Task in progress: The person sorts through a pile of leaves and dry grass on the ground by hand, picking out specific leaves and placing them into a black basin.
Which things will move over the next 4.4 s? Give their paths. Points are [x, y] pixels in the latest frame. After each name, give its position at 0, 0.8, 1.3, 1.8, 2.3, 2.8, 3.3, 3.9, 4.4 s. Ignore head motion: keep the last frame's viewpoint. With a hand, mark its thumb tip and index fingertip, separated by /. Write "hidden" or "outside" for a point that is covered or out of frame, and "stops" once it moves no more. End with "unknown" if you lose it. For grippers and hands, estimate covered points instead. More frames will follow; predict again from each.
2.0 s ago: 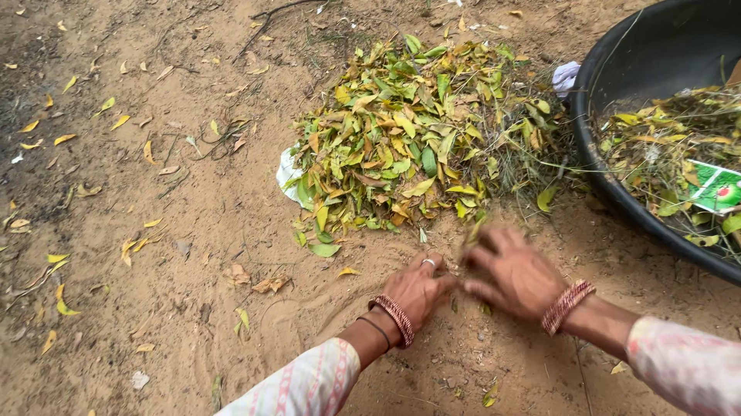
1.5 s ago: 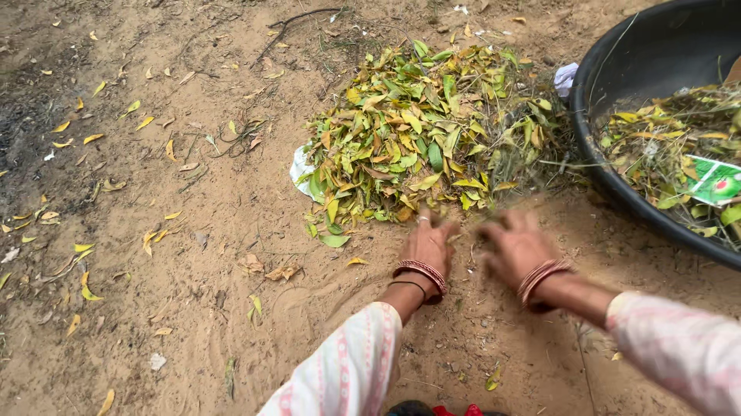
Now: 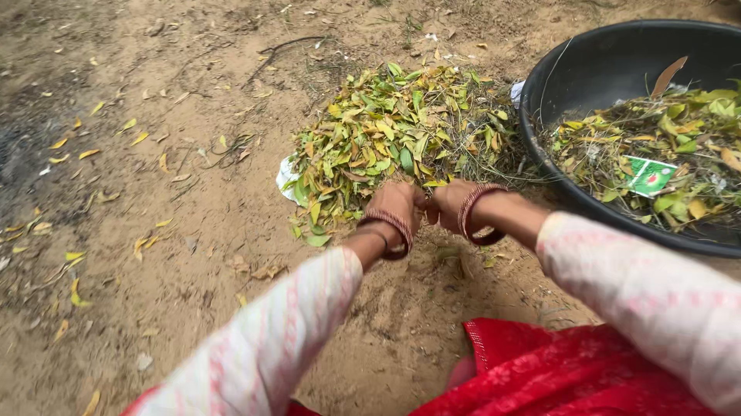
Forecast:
left hand: [416, 214]/[426, 212] [409, 265]/[408, 232] [401, 254]/[392, 237] [404, 231]/[386, 222] [416, 226]/[425, 222] [408, 217]/[419, 224] [396, 211]/[401, 214] [388, 200]/[385, 205] [404, 253]/[399, 249]
right hand: [442, 231]/[437, 222] [444, 266]/[453, 217] [429, 270]/[446, 233] [449, 242]/[465, 210] [457, 212]/[435, 191] [429, 263]/[419, 230] [429, 262]/[435, 220] [429, 254]/[434, 220] [483, 271]/[472, 225]

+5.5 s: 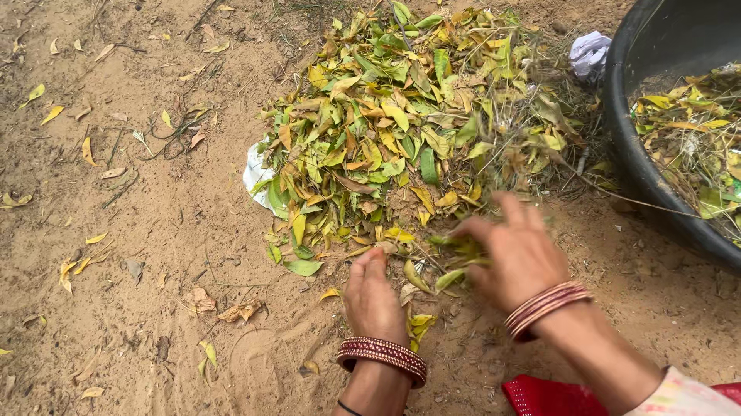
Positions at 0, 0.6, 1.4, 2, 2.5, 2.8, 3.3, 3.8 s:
black plastic basin: [683, 121] [683, 121] [683, 121] [721, 138] [673, 158] stops
handful of leaves and dry grass: [446, 263] [426, 269] [647, 134] hidden hidden hidden hidden hidden
left hand: [378, 254]/[390, 245] [384, 255]/[388, 249] [525, 245]/[526, 217] [445, 254]/[446, 231] [421, 262]/[397, 246] [408, 262]/[385, 257] [401, 257]/[379, 248] [397, 260]/[386, 252]
right hand: [474, 271]/[460, 241] [434, 318]/[436, 227] [649, 141]/[645, 129] [609, 185]/[652, 122] [475, 252]/[474, 227] [422, 324]/[415, 274] [477, 283]/[478, 236] [493, 270]/[469, 253]

